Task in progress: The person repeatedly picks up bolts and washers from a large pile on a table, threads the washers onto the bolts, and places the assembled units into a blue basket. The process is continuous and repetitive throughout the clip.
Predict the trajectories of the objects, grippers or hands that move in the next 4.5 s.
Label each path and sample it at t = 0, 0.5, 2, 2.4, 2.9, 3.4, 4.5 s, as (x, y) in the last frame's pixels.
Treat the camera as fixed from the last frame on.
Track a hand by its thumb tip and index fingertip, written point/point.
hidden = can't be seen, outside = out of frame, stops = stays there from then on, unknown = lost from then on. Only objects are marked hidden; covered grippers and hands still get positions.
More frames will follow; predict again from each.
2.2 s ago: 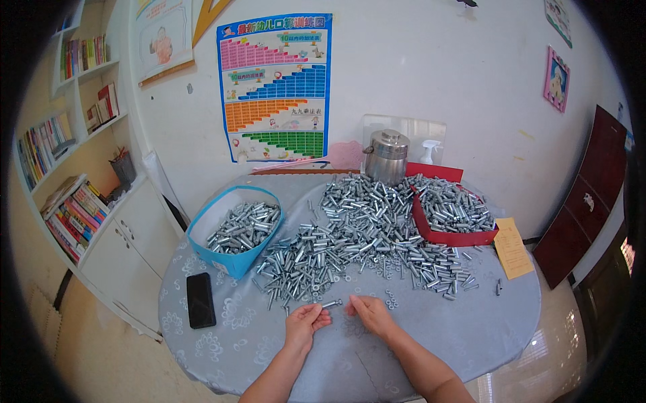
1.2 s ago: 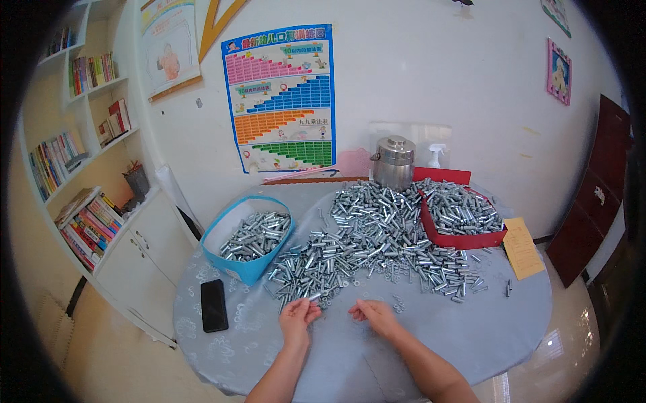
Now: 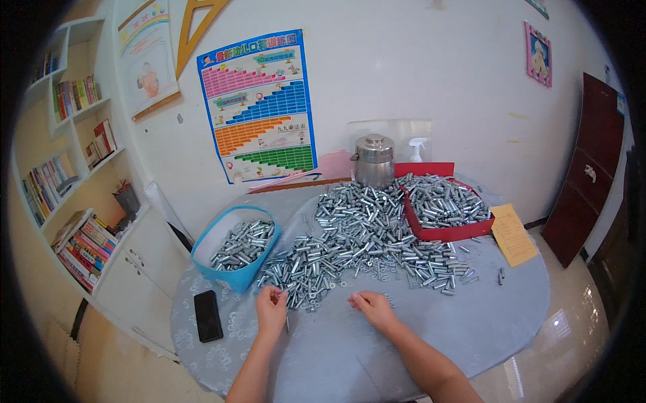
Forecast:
silver bolt: hidden (298, 299) (327, 316) (322, 316) (324, 317) (325, 319) (330, 309)
left hand: (285, 294)/(281, 295) (297, 300)/(301, 299) (329, 313)/(329, 316) (312, 306)/(321, 315) (312, 306)/(322, 316) (315, 310)/(324, 318) (323, 311)/(329, 312)
right hand: (355, 296)/(352, 300) (342, 292)/(342, 286) (337, 318)/(336, 309) (373, 303)/(378, 299) (349, 312)/(352, 309) (337, 318)/(339, 314) (354, 287)/(353, 283)

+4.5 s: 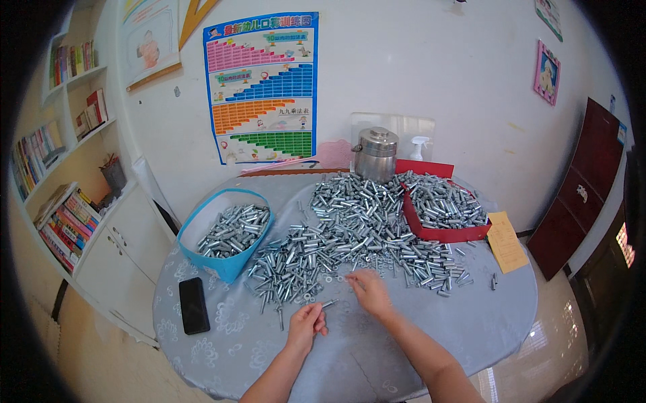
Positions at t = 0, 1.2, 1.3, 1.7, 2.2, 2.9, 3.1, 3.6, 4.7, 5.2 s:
silver bolt: (326, 304) (322, 303) (321, 303) (323, 304) (314, 300) (323, 303) (326, 304) (323, 303) (254, 252) hidden
left hand: (319, 307)/(324, 308) (315, 303)/(319, 307) (315, 303)/(319, 307) (316, 305)/(320, 309) (308, 302)/(312, 307) (315, 303)/(322, 310) (317, 305)/(326, 311) (315, 304)/(323, 311) (251, 256)/(252, 251) (294, 287)/(291, 285)
right hand: (351, 282)/(350, 278) (360, 285)/(362, 283) (357, 287)/(359, 284) (339, 298)/(339, 295) (331, 290)/(330, 285) (339, 303)/(337, 294) (341, 305)/(339, 297) (345, 298)/(343, 306) (359, 285)/(350, 294) (371, 278)/(362, 280)

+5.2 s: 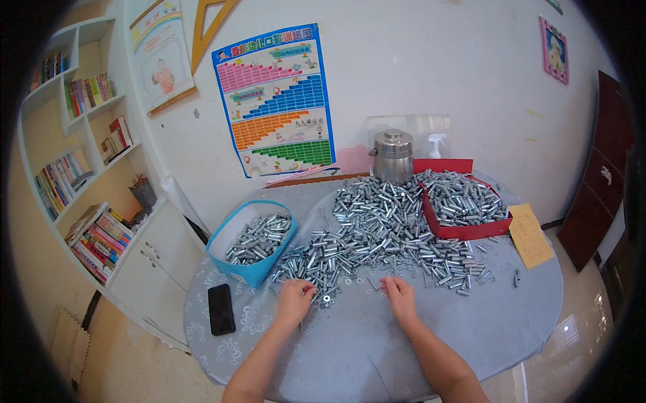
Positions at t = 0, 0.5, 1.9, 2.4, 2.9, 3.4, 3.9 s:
silver metal sleeve: hidden hidden (418, 292) (371, 310) (358, 309) (357, 311) (359, 315)
left hand: (315, 289)/(312, 288) (337, 294)/(330, 292) (342, 310)/(343, 308) (351, 314)/(357, 311) (347, 312)/(355, 314) (347, 313)/(355, 315) (349, 315)/(357, 319)
right hand: (389, 279)/(382, 281) (391, 283)/(389, 279) (416, 297)/(417, 291) (372, 315)/(370, 307) (390, 296)/(392, 290) (377, 303)/(381, 299) (371, 309)/(370, 306)

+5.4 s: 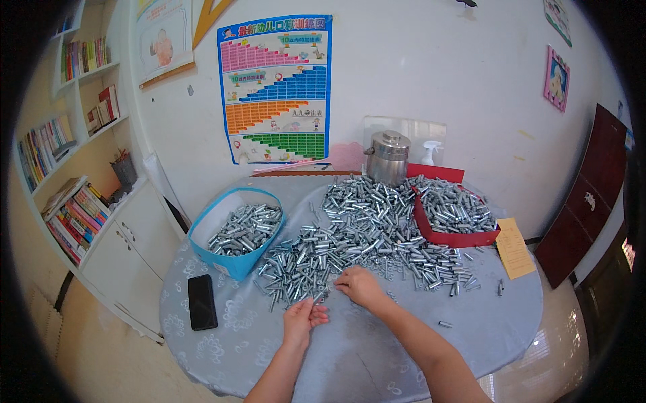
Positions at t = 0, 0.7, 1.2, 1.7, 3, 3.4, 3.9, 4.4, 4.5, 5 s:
silver bolt: (317, 298) (338, 309) (340, 308) (336, 305) (346, 311) (342, 306) (340, 306) (309, 290) (295, 281) hidden
silver metal sleeve: (318, 297) (339, 308) (341, 308) (337, 304) (346, 311) (342, 306) (340, 306) (309, 290) (295, 281) hidden
left hand: (310, 299)/(318, 304) (331, 309)/(337, 315) (329, 310)/(339, 315) (326, 307)/(337, 312) (335, 312)/(342, 319) (330, 308)/(336, 315) (329, 308)/(336, 314) (302, 294)/(305, 289) (289, 284)/(291, 278) (275, 273)/(273, 265)
right hand: (341, 288)/(340, 283) (354, 304)/(349, 301) (364, 295)/(359, 294) (388, 307)/(393, 300) (361, 302)/(361, 310) (361, 302)/(355, 306) (361, 301)/(354, 308) (369, 298)/(368, 293) stops

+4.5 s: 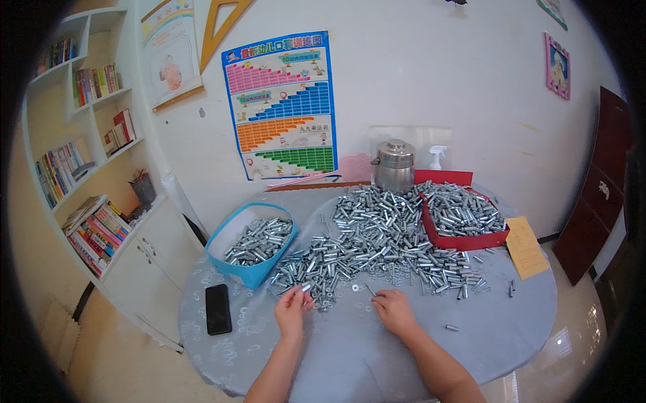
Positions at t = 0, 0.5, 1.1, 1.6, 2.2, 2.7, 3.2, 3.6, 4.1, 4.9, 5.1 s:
silver bolt: hidden hidden hidden (320, 297) (341, 312) (343, 313) (339, 313) (341, 314) (343, 314) (324, 303) (325, 304)
left hand: (299, 292)/(300, 286) (286, 281)/(284, 274) (301, 280)/(296, 279) (325, 300)/(322, 296) (338, 319)/(337, 314) (344, 320)/(343, 309) (339, 315)/(337, 305) (333, 313)/(336, 312) (334, 314)/(338, 315) (314, 306)/(316, 306) (315, 306)/(318, 306)
right hand: (376, 304)/(375, 299) (377, 305)/(376, 302) (374, 306)/(375, 300) (373, 304)/(378, 301) (368, 309)/(370, 304) (370, 307)/(369, 301) (368, 313)/(373, 308) (357, 316)/(358, 314) (354, 317)/(355, 311) (351, 291)/(351, 288) (351, 292)/(352, 289)

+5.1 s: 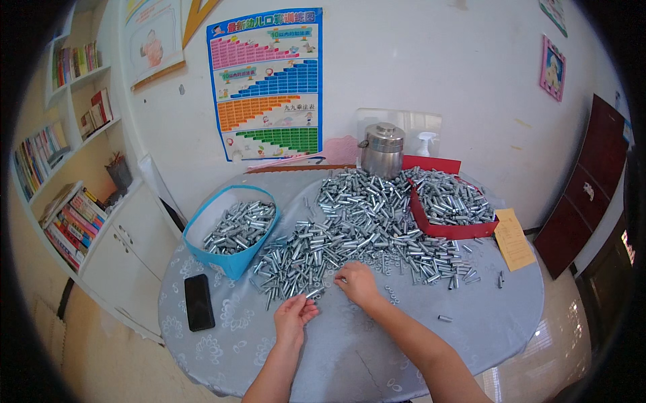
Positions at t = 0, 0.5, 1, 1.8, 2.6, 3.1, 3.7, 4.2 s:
silver bolt: (313, 294) (323, 296) (322, 297) (335, 302) (332, 301) (289, 279) hidden hidden
left hand: (302, 297)/(305, 296) (310, 300)/(314, 299) (312, 300)/(318, 300) (322, 306)/(326, 305) (320, 304)/(325, 302) (281, 280)/(282, 277) (288, 287)/(285, 285) (297, 295)/(293, 296)
right hand: (339, 281)/(339, 278) (338, 293)/(337, 290) (366, 288)/(369, 283) (351, 303)/(350, 294) (357, 296)/(349, 304) (360, 292)/(350, 302) (364, 289)/(355, 298) (364, 289)/(358, 294)

